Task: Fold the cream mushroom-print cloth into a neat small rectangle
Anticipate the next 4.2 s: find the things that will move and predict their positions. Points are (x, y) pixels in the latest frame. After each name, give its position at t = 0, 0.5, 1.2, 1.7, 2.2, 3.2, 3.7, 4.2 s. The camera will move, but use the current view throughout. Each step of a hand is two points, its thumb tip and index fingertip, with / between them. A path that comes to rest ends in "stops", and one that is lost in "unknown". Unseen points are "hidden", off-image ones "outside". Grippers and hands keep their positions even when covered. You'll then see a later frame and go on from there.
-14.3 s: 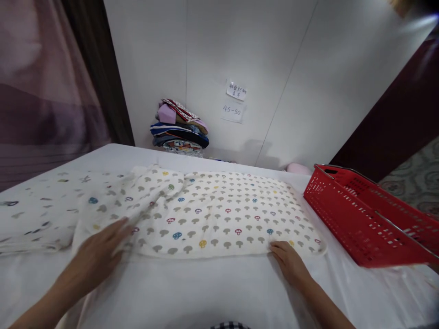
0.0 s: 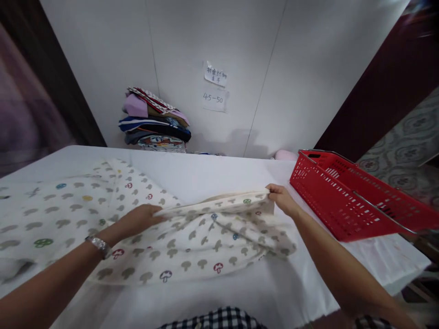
cream mushroom-print cloth: (151, 233) (143, 225) (145, 220) (146, 221) (147, 224) (129, 225) (126, 229) (121, 226)
right hand: (271, 195)/(267, 194) (259, 203)/(250, 195) (255, 215)/(250, 202) (258, 210)/(259, 211) (270, 208)/(268, 210) (286, 209)/(285, 207) (286, 215)/(284, 213) (286, 211)/(286, 208)

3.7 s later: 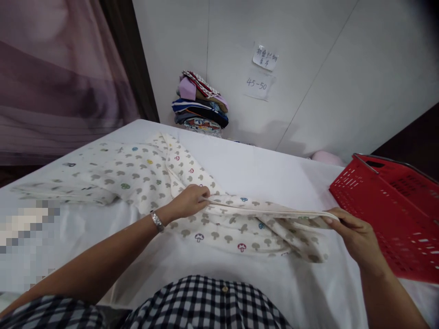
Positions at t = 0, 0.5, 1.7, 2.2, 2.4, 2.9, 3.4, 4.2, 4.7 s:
cream mushroom-print cloth: (177, 190) (174, 186) (180, 205) (209, 192) (206, 197) (184, 187) (178, 188) (189, 199) (187, 206)
left hand: (210, 201)/(209, 202) (204, 202)/(207, 202) (200, 185)/(200, 187) (220, 139)/(218, 138) (232, 156)/(229, 156) (264, 193)/(264, 195) (234, 195)/(236, 189) (202, 168)/(204, 169) (191, 184)/(196, 184)
right hand: (325, 219)/(323, 216) (326, 216)/(325, 213) (323, 205)/(322, 203) (383, 147)/(385, 148) (372, 156)/(375, 158) (268, 208)/(267, 213) (271, 218)/(269, 224) (274, 232)/(266, 236) (274, 224)/(267, 226)

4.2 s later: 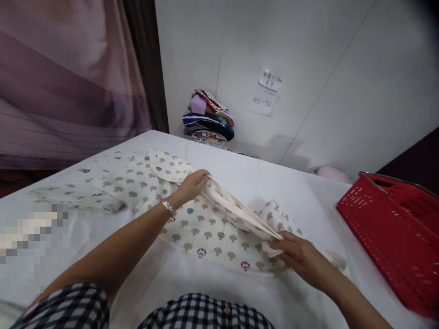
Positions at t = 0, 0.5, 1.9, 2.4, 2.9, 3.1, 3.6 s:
cream mushroom-print cloth: (195, 210) (193, 217) (194, 223) (194, 220) (195, 217) (195, 222) (196, 225)
left hand: (210, 179)/(211, 180) (197, 195)/(202, 195) (201, 205)/(206, 204) (205, 200)/(208, 199) (183, 180)/(190, 181) (177, 197)/(184, 198) (195, 216)/(198, 212)
right hand: (281, 251)/(273, 255) (281, 242)/(274, 244) (282, 233)/(276, 236) (282, 233)/(276, 237) (291, 209)/(282, 207) (288, 216)/(278, 215) (287, 220)/(278, 218)

